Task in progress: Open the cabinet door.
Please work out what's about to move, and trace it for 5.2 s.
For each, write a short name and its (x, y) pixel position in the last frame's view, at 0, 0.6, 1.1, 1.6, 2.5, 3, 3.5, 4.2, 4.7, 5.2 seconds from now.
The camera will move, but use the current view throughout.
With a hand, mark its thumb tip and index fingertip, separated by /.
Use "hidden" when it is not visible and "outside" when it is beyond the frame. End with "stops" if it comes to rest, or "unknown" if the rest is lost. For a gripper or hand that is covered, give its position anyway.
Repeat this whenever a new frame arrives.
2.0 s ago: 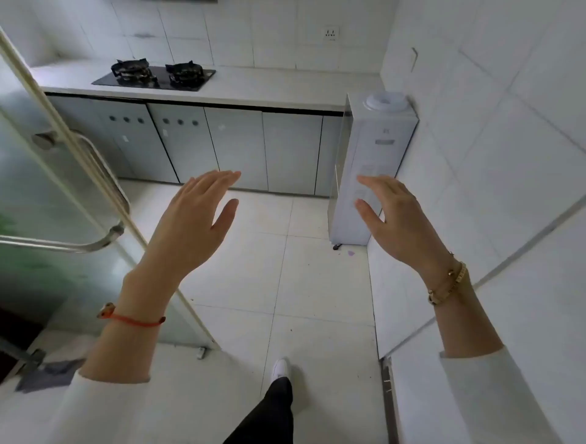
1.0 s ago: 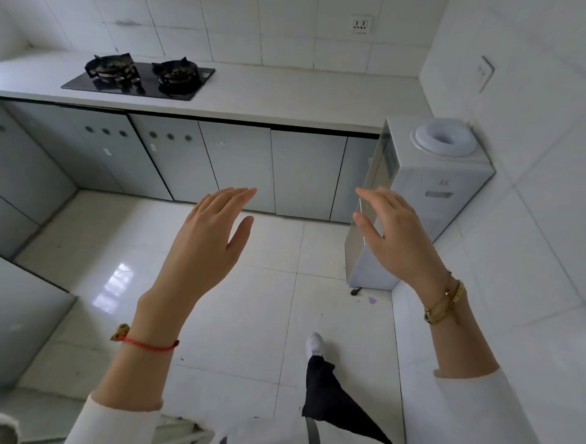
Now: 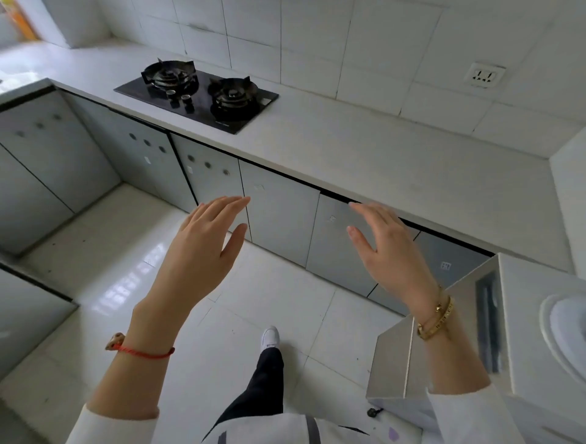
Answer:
grey cabinet door with black trim: (279, 212) (279, 212) (279, 212) (279, 212) (279, 212) (279, 212) (279, 212) (276, 209) (271, 222) (259, 225)
left hand: (242, 226)/(244, 200) (242, 137)/(245, 123) (252, 131)/(254, 119) (263, 141)/(263, 130) (271, 224)/(272, 215) (285, 214)/(287, 204) (304, 191)/(306, 185) (302, 192)/(305, 191) (285, 206)/(287, 204) (274, 234)/(263, 221)
right hand: (352, 226)/(352, 204) (321, 140)/(324, 129) (321, 133)/(322, 125) (324, 140)/(324, 133) (313, 219)/(314, 211) (312, 215)/(314, 205) (317, 206)/(321, 195) (313, 206)/(317, 194) (298, 217)/(299, 206) (273, 231)/(271, 217)

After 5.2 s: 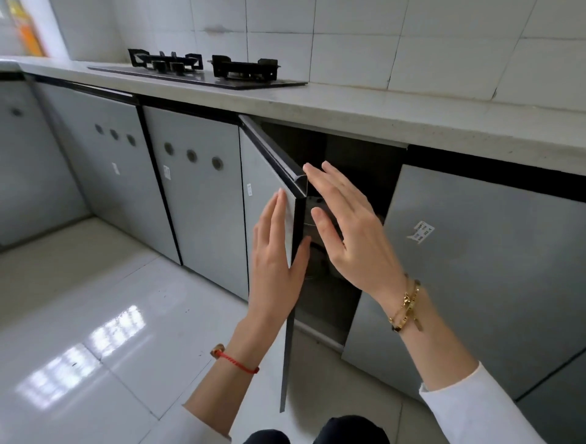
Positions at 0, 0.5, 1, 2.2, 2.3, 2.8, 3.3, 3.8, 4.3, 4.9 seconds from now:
grey cabinet door with black trim: (267, 252) (238, 262) (208, 259) (194, 247) (191, 248) (182, 240) stops
grey cabinet door with black trim: (472, 279) (472, 279) (472, 279) (472, 279) (472, 279) (472, 279) (472, 279) (472, 279) (480, 259) (457, 288)
left hand: (308, 237)/(282, 196) (228, 242)/(210, 203) (123, 233)/(97, 193) (76, 227)/(38, 184) (78, 227)/(37, 187) (177, 215)/(168, 174) (313, 208)/(310, 174) (386, 185)/(381, 157) (394, 193)/(399, 174) (392, 215)/(398, 199)
right hand: (312, 208)/(309, 168) (231, 215)/(223, 165) (121, 205)/(104, 152) (76, 193)/(67, 140) (91, 193)/(84, 142) (218, 193)/(223, 152) (347, 186)/(358, 151) (418, 170)/(435, 135) (405, 178)/(419, 145) (403, 193)/(417, 159)

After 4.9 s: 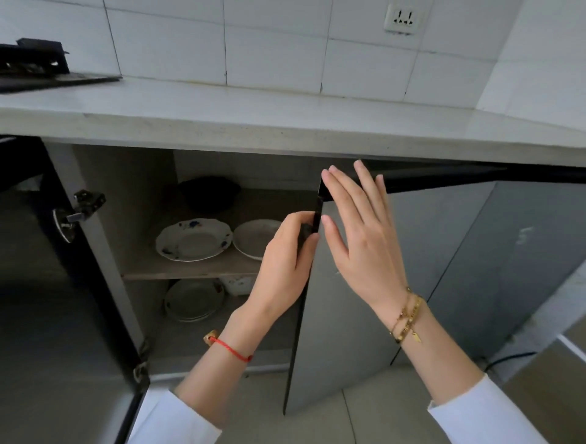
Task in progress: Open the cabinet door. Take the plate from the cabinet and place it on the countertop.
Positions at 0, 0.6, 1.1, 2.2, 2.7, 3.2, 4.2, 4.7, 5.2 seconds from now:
grey cabinet door with black trim: (385, 279) (404, 332) (468, 362) (525, 346) (516, 340) (506, 343) (413, 343) stops
left hand: (318, 235)/(319, 215) (385, 298)/(386, 269) (521, 392)/(527, 328) outside outside outside (376, 330)/(386, 267) (205, 311)/(199, 259) (169, 286)/(154, 244)
right hand: (329, 210)/(332, 171) (401, 254)/(415, 219) (563, 328)/outside outside outside outside (464, 293)/(483, 241) (299, 273)/(303, 237) (249, 255)/(251, 231)

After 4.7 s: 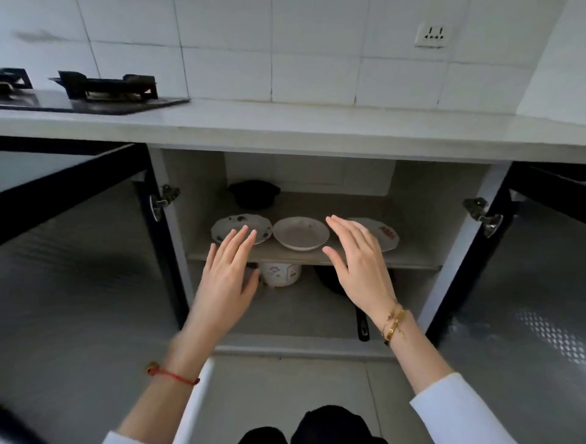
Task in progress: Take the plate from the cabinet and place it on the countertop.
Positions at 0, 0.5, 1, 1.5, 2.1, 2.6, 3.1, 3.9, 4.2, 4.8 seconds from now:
scalloped plate with blue flowers: (241, 228) (241, 228) (241, 228) (241, 226) (240, 228) (239, 225) (246, 241) (254, 298) (253, 306) (251, 255)
left hand: (255, 269)/(252, 230) (227, 256)/(218, 223) (217, 251)/(211, 227) (219, 236)/(213, 226) (221, 236)/(218, 229) (220, 237)/(216, 229) (222, 260)/(215, 239) (221, 324)/(205, 293) (221, 334)/(202, 302) (212, 285)/(191, 249)
right hand: (327, 246)/(331, 218) (288, 237)/(290, 219) (271, 236)/(272, 227) (266, 230)/(274, 237) (262, 229)/(272, 235) (263, 231)/(266, 237) (271, 250)/(276, 249) (290, 315)/(295, 293) (290, 323)/(295, 298) (296, 283)/(299, 253)

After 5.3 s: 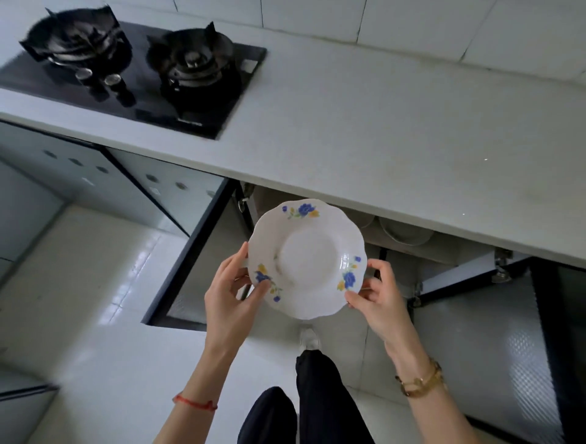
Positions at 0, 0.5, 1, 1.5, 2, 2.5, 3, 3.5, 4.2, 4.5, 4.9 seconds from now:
scalloped plate with blue flowers: (307, 259) (342, 189) (343, 147) (321, 110) (305, 116) (300, 121) stops
left hand: (266, 285)/(249, 246) (299, 210)/(278, 162) (307, 159)/(288, 121) (287, 113)/(277, 90) (274, 117)/(269, 99) (268, 119)/(265, 101) (269, 106)/(260, 86) (279, 91)/(278, 65) (318, 183)/(319, 147) (318, 209)/(321, 171) (314, 222)/(319, 187)
right hand: (344, 294)/(358, 266) (393, 225)/(409, 195) (384, 169)/(401, 146) (350, 122)/(364, 107) (331, 128)/(341, 117) (323, 135)/(334, 124) (336, 117)/(354, 111) (361, 97)/(381, 79) (444, 206)/(468, 172) (444, 238)/(466, 203) (436, 240)/(454, 212)

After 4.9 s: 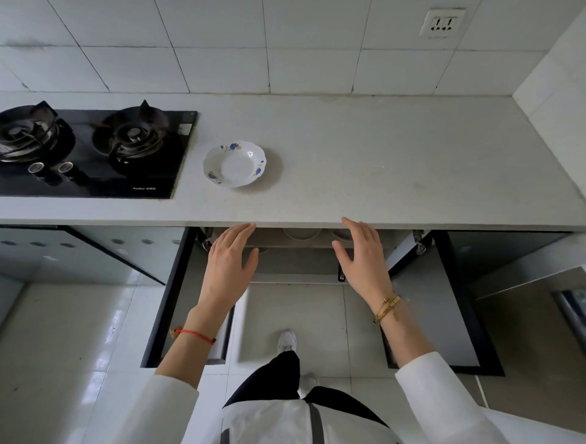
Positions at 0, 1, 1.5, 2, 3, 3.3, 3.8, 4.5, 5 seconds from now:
round plate with pink flowers: (301, 233) (301, 233) (301, 233) (300, 229) (297, 251) (294, 265) (293, 270) (293, 260) (312, 232)
left hand: (254, 250)/(252, 225) (274, 255)/(274, 245) (277, 248)/(276, 237) (282, 228)/(279, 226) (280, 253)/(279, 245) (276, 267)/(274, 257) (275, 276)/(272, 265) (268, 282)/(260, 265) (274, 257)/(264, 235)
right hand: (336, 242)/(344, 220) (319, 253)/(323, 244) (317, 241)/(321, 233) (315, 229)/(319, 230) (314, 254)/(314, 250) (312, 268)/(313, 260) (313, 276)/(313, 267) (326, 278)/(326, 263) (351, 254)/(351, 234)

